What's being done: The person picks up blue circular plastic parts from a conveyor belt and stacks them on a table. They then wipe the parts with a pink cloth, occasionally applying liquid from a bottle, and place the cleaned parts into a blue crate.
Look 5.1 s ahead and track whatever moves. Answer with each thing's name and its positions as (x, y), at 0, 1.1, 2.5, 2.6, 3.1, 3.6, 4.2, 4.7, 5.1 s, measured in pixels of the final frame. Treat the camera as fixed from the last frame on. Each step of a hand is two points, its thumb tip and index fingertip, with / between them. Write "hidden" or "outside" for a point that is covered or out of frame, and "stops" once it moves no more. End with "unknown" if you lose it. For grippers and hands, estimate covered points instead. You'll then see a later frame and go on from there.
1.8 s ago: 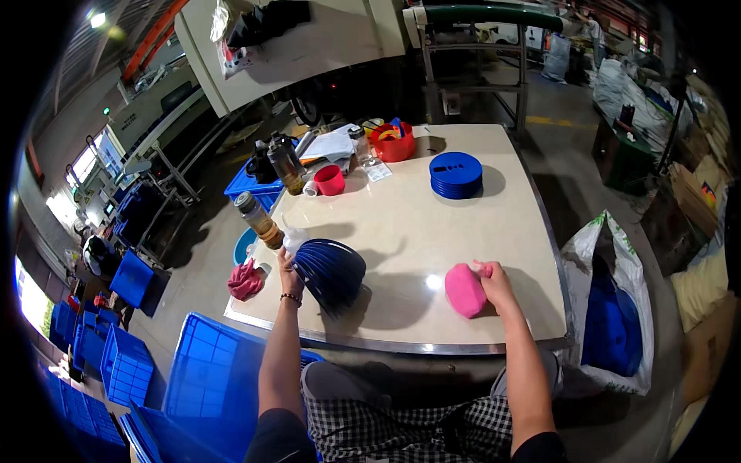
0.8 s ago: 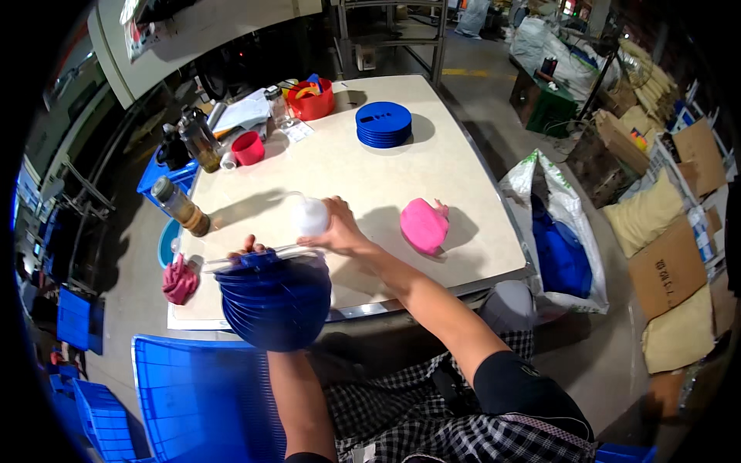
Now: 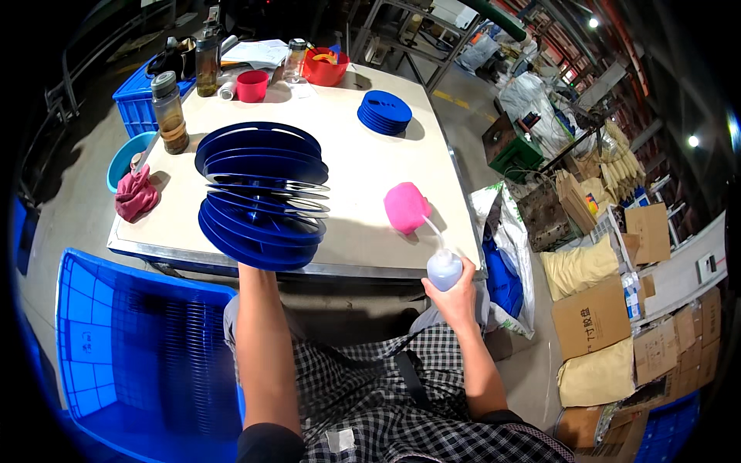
bunch of blue plastic discs: (262, 197) (257, 192) (291, 175) (314, 198) (361, 221) (369, 211) (373, 215) (386, 217) (392, 230)
pink cloth wiping pad: (406, 207) (406, 207) (406, 207) (406, 207) (403, 208) (468, 190) (430, 198) (458, 232) (456, 254)
translucent white squeeze bottle: (445, 270) (435, 250) (308, 135) stops
single blue plastic disc: hidden hidden (291, 187) (314, 201) (361, 220) (371, 211) (372, 210) (386, 214) (401, 229)
left hand: (233, 183)/(248, 176) (233, 179)/(247, 175) (262, 181)/(266, 179) (283, 194)/(285, 193) (336, 216)/(342, 218) (347, 215)/(350, 215) (357, 226)/(359, 225) (364, 221)/(365, 225) (376, 231)/(370, 231)
right hand: (426, 282)/(460, 255) (426, 265)/(452, 236) (386, 166)/(392, 152) (433, 183)/(434, 176) (417, 220)/(415, 191) (473, 199)/(484, 182) (416, 204)/(441, 183) (467, 224)/(443, 205) (456, 251)/(442, 220)

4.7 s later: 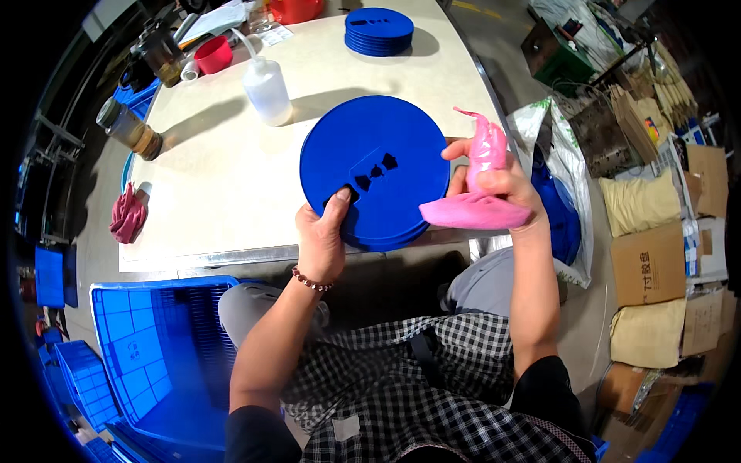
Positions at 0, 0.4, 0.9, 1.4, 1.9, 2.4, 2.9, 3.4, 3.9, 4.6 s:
bunch of blue plastic discs: (375, 174) (391, 187) (416, 187) (412, 171) (406, 185) (419, 175) (426, 199) (395, 167) (405, 183) (368, 179)
pink cloth wiping pad: (479, 191) (483, 220) (563, 201) (571, 203) (519, 229) (558, 163) (474, 134) (387, 230) (375, 232) (487, 205)
single blue plastic disc: (375, 169) (398, 187) (514, 140) hidden hidden hidden hidden hidden hidden hidden
left hand: (342, 188)/(349, 188) (366, 194)/(363, 192) (367, 189)/(381, 187) (360, 185)/(375, 173) (331, 198)/(366, 179) (377, 192)/(394, 189) (396, 215)/(401, 217) (331, 185)/(363, 206) (328, 196)/(361, 201) (300, 179)/(324, 196)
right hand: (492, 177)/(456, 147) (476, 220)/(458, 167) (572, 177)/(558, 159) (582, 188)/(561, 167) (522, 223)/(492, 179) (551, 152)/(549, 139) (446, 153)/(458, 133) (396, 238)/(400, 216) (371, 262)/(370, 255) (494, 185)/(465, 153)

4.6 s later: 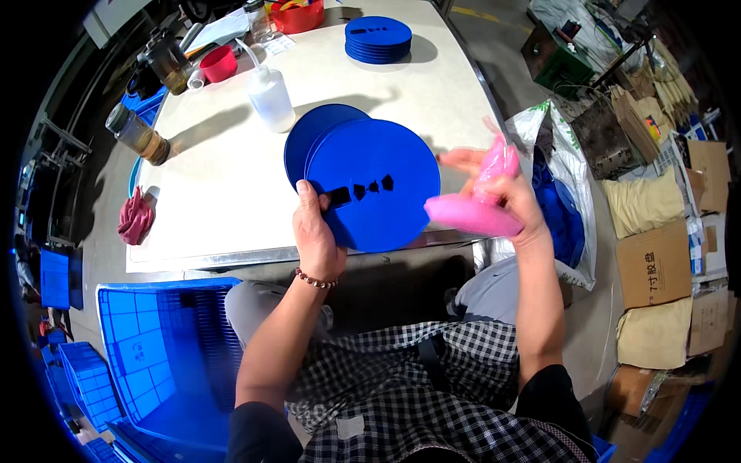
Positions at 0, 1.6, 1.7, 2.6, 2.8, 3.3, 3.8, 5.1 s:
bunch of blue plastic discs: (366, 181) (417, 249) (395, 257) (353, 224) (387, 246) (369, 226) (396, 236) (371, 201)
pink cloth wiping pad: (479, 201) (310, 269) (322, 219) (482, 141) (427, 154) (427, 195) (528, 118) (495, 219)
left hand: (300, 182)/(323, 199) (394, 205)/(408, 232) (385, 202)/(405, 225) (351, 212)/(370, 206) (382, 235)/(392, 228) (376, 217)/(380, 205) (389, 224)/(394, 216) (362, 197)/(368, 184)
right hand: (488, 182)/(459, 153) (316, 284)/(306, 268) (325, 266)/(316, 245) (477, 142)/(487, 130) (415, 167)/(427, 156) (441, 191)/(451, 188) (524, 117)/(536, 106) (498, 213)/(485, 168)

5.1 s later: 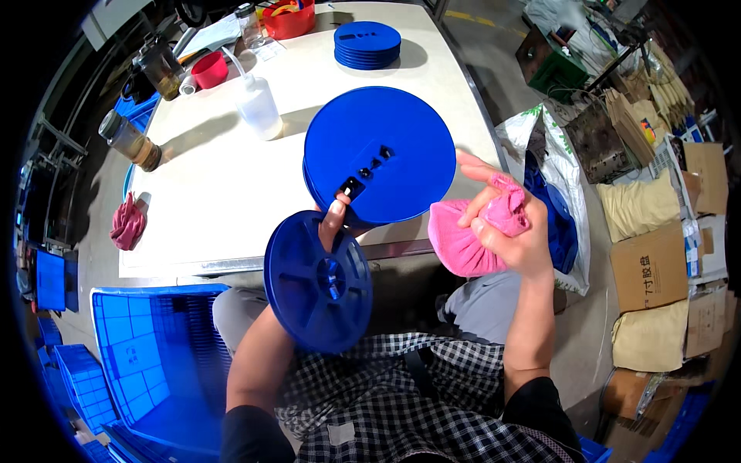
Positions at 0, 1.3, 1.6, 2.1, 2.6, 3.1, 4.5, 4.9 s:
bunch of blue plastic discs: (353, 211) (340, 239) (326, 216) (370, 262) (368, 267) (354, 241) (343, 226) (362, 263)
pink cloth wiping pad: (477, 229) (361, 223) (374, 254) (444, 136) (450, 153) (428, 190) (447, 250) (349, 211)
left hand: (343, 206)/(351, 193) (360, 210)/(371, 210) (338, 213)/(349, 211) (389, 283)/(390, 266) (385, 266)/(392, 249) (366, 237)/(374, 225) (344, 207)/(355, 210) (376, 221)/(382, 222)
right hand: (481, 223)/(467, 177) (359, 264)/(349, 251) (383, 269)/(384, 256) (426, 147)/(434, 130) (445, 147)/(455, 134) (428, 196)/(446, 187) (438, 264)/(425, 248) (345, 220)/(350, 205)

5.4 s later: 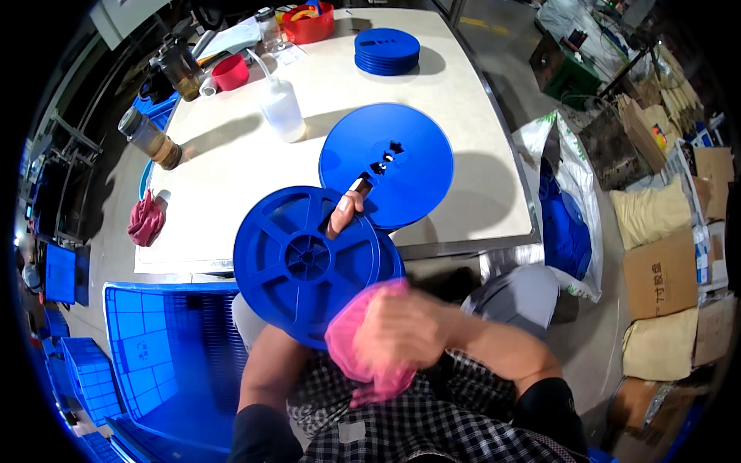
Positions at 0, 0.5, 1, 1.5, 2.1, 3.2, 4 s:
bunch of blue plastic discs: (351, 218) (376, 264) (394, 267) (393, 262) (381, 242) (413, 248) (340, 223)
pink cloth wiping pad: (368, 336) (486, 156) (383, 244) (433, 206) (525, 213) (334, 357) (420, 250)
left hand: (365, 214)/(376, 212) (376, 262)/(384, 250) (397, 260)/(409, 252) (405, 250)/(416, 245) (376, 217)/(394, 211) (415, 239)/(417, 234) (378, 216)/(381, 202)
right hand: (378, 336)/(382, 326) (476, 159)/(491, 143) (393, 246)/(401, 232) (443, 188)/(458, 178) (527, 190)/(496, 154) (337, 305)/(336, 291) (398, 271)/(411, 248)

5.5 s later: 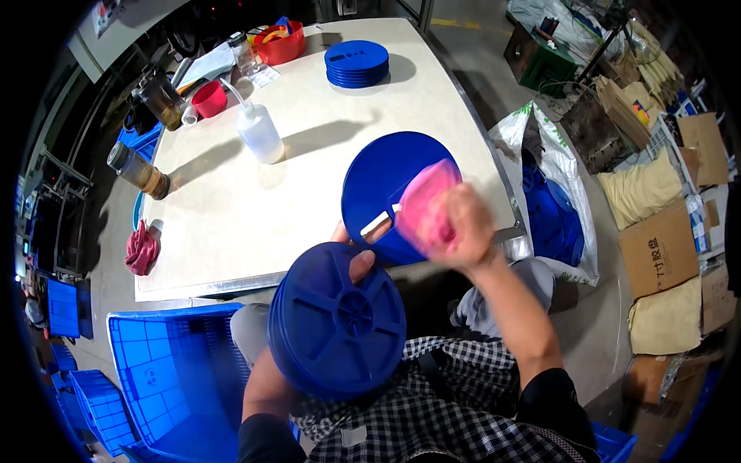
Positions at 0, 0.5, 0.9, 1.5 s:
bunch of blue plastic discs: (361, 272) (384, 290) (390, 298) (388, 299)
pink cloth wiping pad: (430, 208) (485, 192) (491, 228) (494, 209)
left hand: (386, 245)/(387, 212) (371, 255)/(377, 208) (369, 256)/(386, 229) (367, 253)/(382, 236)
right hand: (424, 219)/(436, 213) (481, 167)/(477, 158) (471, 235)/(457, 209) (476, 211)/(495, 203)

